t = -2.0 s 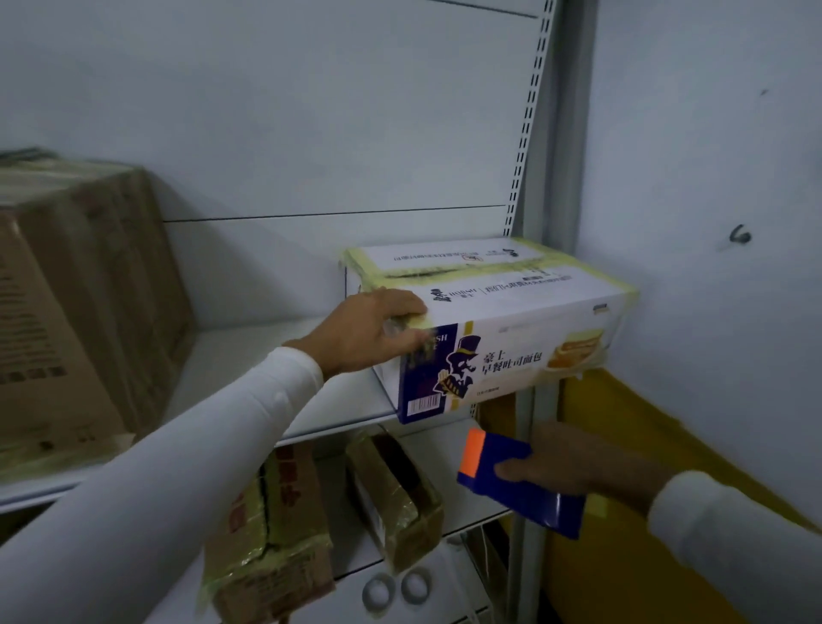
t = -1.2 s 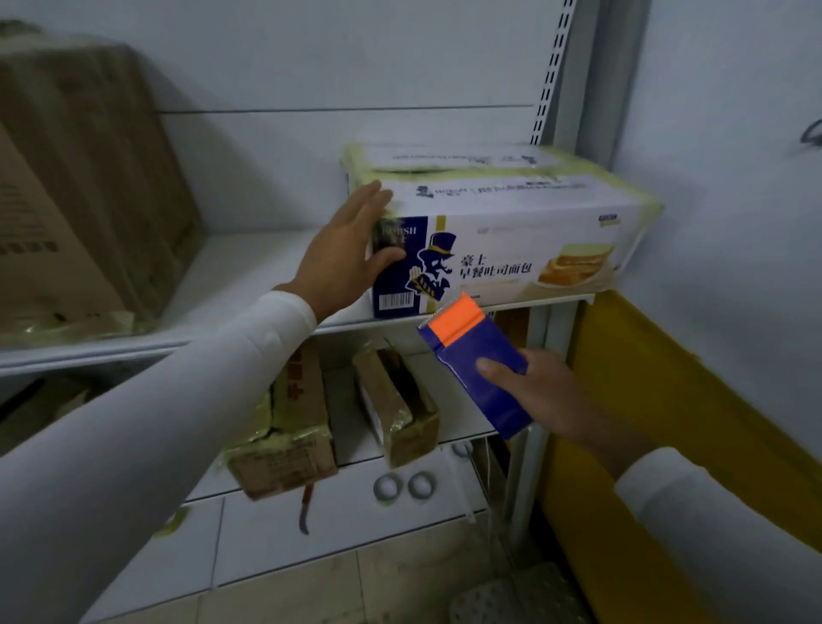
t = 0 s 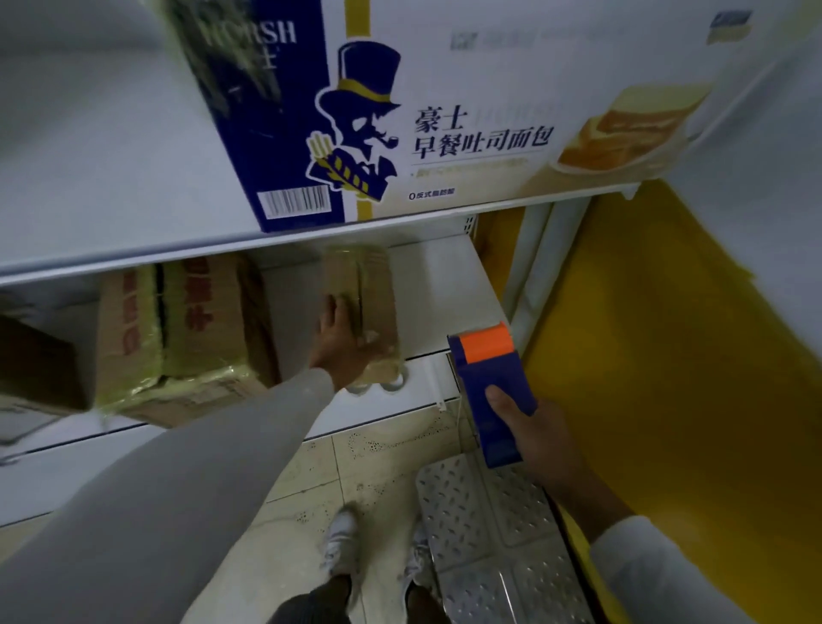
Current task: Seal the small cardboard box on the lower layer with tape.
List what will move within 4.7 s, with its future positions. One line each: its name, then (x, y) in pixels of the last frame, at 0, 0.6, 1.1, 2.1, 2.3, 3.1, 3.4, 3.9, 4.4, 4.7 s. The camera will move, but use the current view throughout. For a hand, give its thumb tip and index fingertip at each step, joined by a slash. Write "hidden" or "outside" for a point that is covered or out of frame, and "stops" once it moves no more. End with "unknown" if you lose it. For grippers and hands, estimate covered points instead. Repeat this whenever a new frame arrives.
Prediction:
blue and orange tape dispenser: (496, 391) (517, 392) (517, 410) (454, 398) (450, 402) (454, 393) (510, 361) (483, 267) (466, 284) (467, 289)
small plain brown cardboard box: (361, 313) (411, 314) (407, 313) stops
left hand: (391, 342)/(344, 292) (409, 353)/(400, 286) (399, 342)/(400, 275) (406, 371)/(417, 378) (394, 377)/(408, 381) (386, 371)/(396, 370) (328, 338)/(335, 341) (310, 299)/(316, 305) (314, 307)/(319, 309) (320, 303)/(323, 307)
right hand: (490, 390)/(483, 403) (514, 394)/(503, 401) (512, 409)/(503, 413) (463, 415)/(458, 410) (450, 414)/(452, 411) (456, 397)/(460, 404) (506, 361)/(521, 371) (472, 276)/(495, 277) (459, 287)/(474, 292) (460, 292)/(475, 296)

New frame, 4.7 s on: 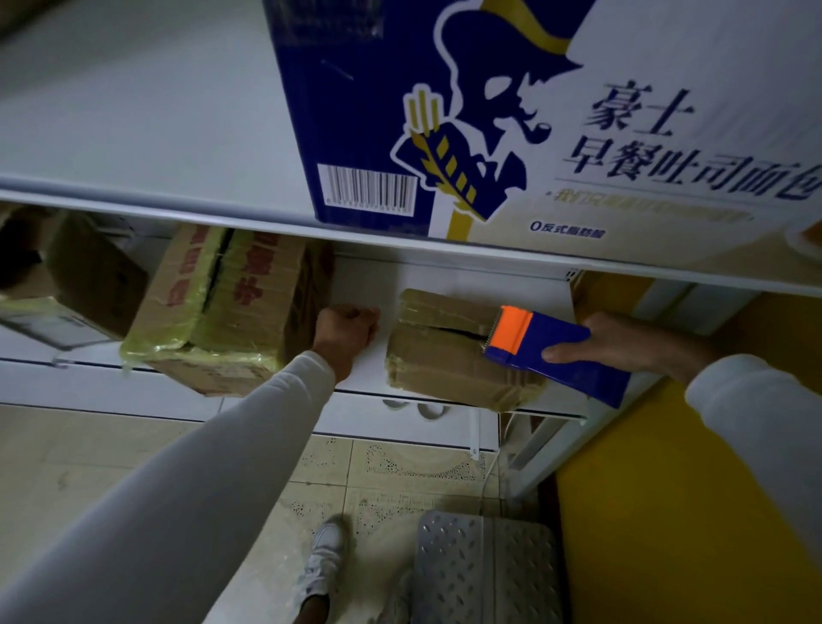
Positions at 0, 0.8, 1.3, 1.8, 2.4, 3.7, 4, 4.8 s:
blue and orange tape dispenser: (555, 354) (506, 364) (574, 390) (562, 414) (565, 436) (562, 444) (555, 458) (554, 490)
small plain brown cardboard box: (457, 350) (420, 347) (430, 352) (426, 353) (412, 343) (444, 358) (451, 363) (451, 363)
left hand: (378, 312)/(379, 318) (376, 304)/(374, 286) (427, 319)/(432, 290) (427, 350)/(461, 319) (499, 362)/(505, 323) (483, 357)/(484, 322) (558, 363)/(548, 383) (521, 324)/(507, 337)
right hand: (545, 356)/(561, 365) (491, 361)/(508, 372) (563, 385)/(581, 404) (541, 407)/(562, 423) (540, 427)/(578, 433) (557, 441)/(552, 455) (549, 460)/(544, 466) (552, 483)/(539, 493)

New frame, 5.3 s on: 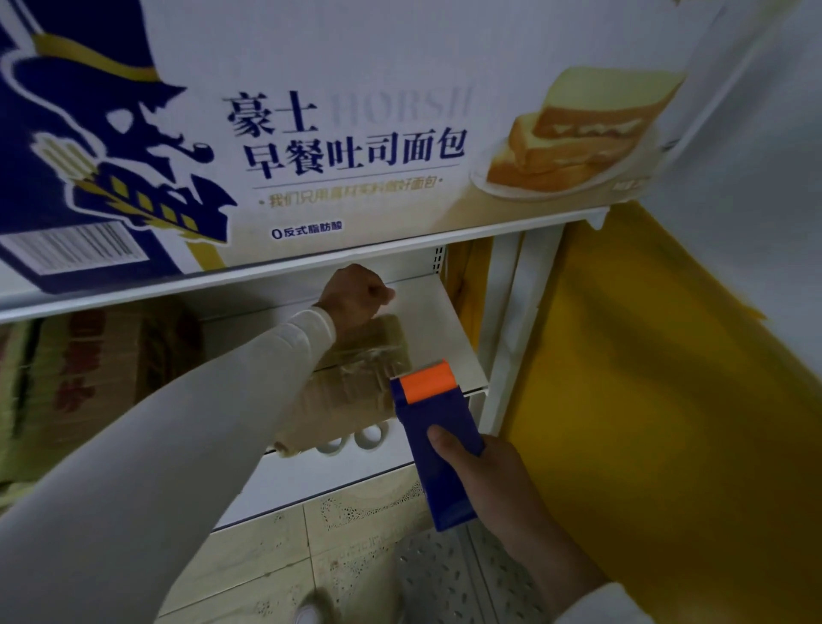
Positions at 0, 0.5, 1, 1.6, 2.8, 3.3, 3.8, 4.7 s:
blue and orange tape dispenser: (441, 441) (435, 439) (431, 439) (432, 442) (456, 460) (453, 450) (432, 463) (351, 503)
small plain brown cardboard box: (344, 386) (351, 385) (346, 390) (329, 388) (318, 381) (366, 372) (401, 364) (401, 364)
left hand: (392, 289)/(383, 303) (390, 305)/(374, 288) (407, 337)/(400, 336) (406, 344)/(407, 344) (422, 375)/(423, 337) (379, 371)/(372, 322) (366, 369)/(377, 372) (299, 325)/(293, 335)
right hand: (433, 431)/(431, 449) (427, 421)/(428, 441) (423, 421)/(425, 448) (424, 430)/(433, 460) (446, 448)/(454, 476) (447, 447)/(447, 468) (428, 469)/(428, 483) (342, 504)/(349, 518)

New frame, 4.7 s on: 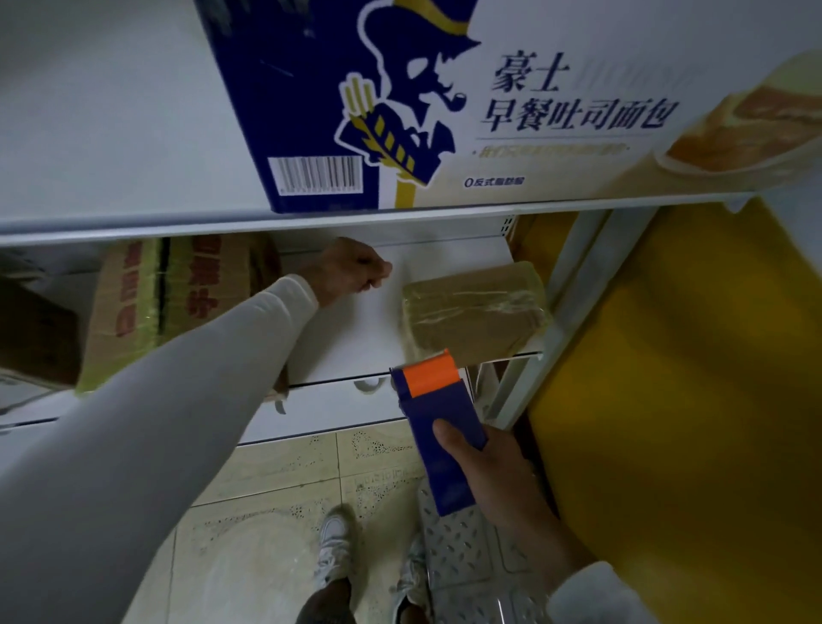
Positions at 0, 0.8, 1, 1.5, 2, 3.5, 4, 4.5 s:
blue and orange tape dispenser: (441, 430) (437, 422) (440, 422) (441, 414) (468, 401) (478, 429) (488, 429) (499, 410)
small plain brown cardboard box: (473, 315) (473, 315) (473, 315) (473, 315) (476, 299) (437, 300) (436, 300) (453, 300)
left hand: (389, 268)/(384, 277) (407, 287)/(380, 260) (415, 280)/(412, 285) (421, 302)/(416, 267) (419, 326)/(428, 314) (421, 351)/(438, 318) (431, 357)/(439, 322) (438, 340)/(445, 291)
right hand: (439, 428)/(433, 442) (431, 407)/(435, 435) (433, 409)/(436, 437) (434, 400)/(438, 426) (460, 391)/(467, 418) (467, 417)/(477, 442) (470, 414)/(498, 435) (492, 399)/(512, 432)

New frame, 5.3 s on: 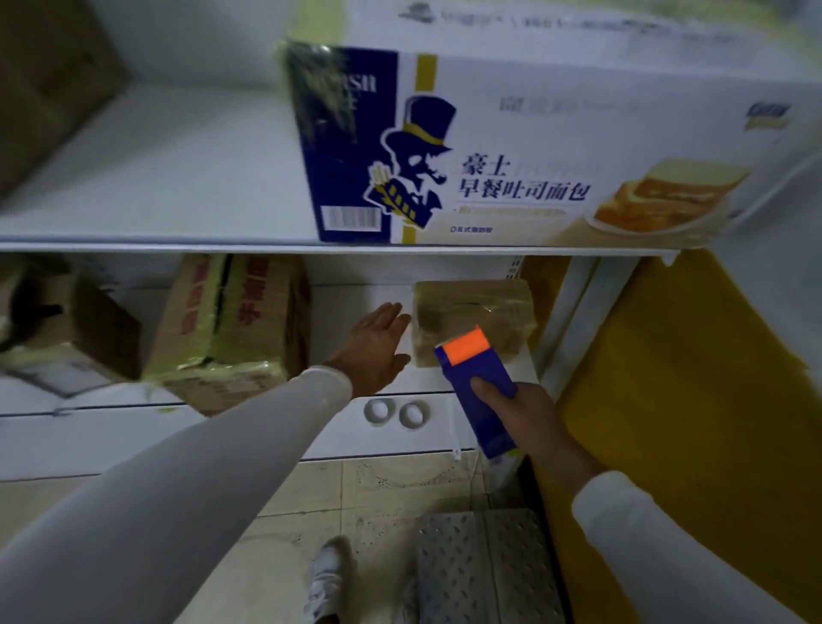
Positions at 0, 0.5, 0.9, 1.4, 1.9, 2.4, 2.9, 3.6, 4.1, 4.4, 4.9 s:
blue and orange tape dispenser: (479, 390) (344, 356) (188, 426) (275, 404) (287, 385) (285, 425) (288, 418) (285, 421) (247, 429) (213, 418) (272, 324)
brown cardboard box with red lettering: (231, 329) (230, 333) (215, 336) (238, 331) (249, 335) (273, 346) (264, 340) (281, 335) stops
left hand: (411, 350)/(409, 305) (220, 342)/(219, 309) (76, 408)/(93, 356) (201, 353)/(200, 337) (238, 347)/(212, 303) (216, 342)/(242, 302) (214, 368)/(241, 304) (199, 353)/(213, 348) (194, 398)/(198, 409) (165, 385)/(158, 401) (84, 314)/(75, 336)
right hand: (471, 379)/(484, 410) (330, 354)/(358, 377) (166, 424)/(205, 452) (261, 399)/(281, 411) (274, 378)/(297, 409) (267, 417)/(289, 435) (275, 409)/(289, 431) (273, 425)/(295, 435) (234, 438)/(257, 426) (193, 422)/(224, 410) (264, 329)/(273, 330)

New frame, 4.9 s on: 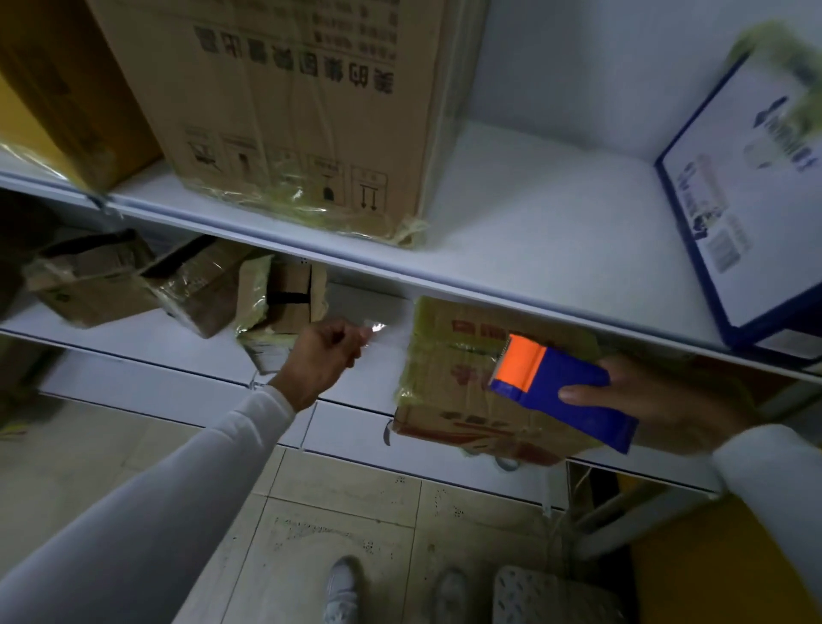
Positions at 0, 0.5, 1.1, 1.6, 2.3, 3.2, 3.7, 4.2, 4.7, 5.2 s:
blue and orange tape dispenser: (563, 391) (552, 361) (547, 361) (544, 364) (496, 373) (584, 400) (559, 396) (626, 420) (609, 431) (595, 432)
brown cardboard box with red lettering: (495, 383) (495, 383) (495, 383) (495, 383) (458, 381) (451, 382) (432, 377) (438, 375) (432, 371) (430, 373)
left hand: (367, 328)/(361, 348) (377, 329)/(376, 349) (385, 335)/(385, 351) (412, 352)/(379, 352) (391, 342)/(387, 344) (419, 338)/(405, 305) (474, 369)/(469, 337) (478, 372)/(467, 338) (542, 383)/(520, 343) (544, 383)/(519, 336)
right hand: (564, 397)/(550, 393) (544, 363)/(529, 358) (543, 364)/(533, 369) (534, 367)/(539, 373) (481, 371)/(497, 386) (571, 398)/(584, 407) (547, 397)/(560, 406) (619, 419)/(627, 433) (590, 429)/(615, 436) (586, 428)/(605, 450)

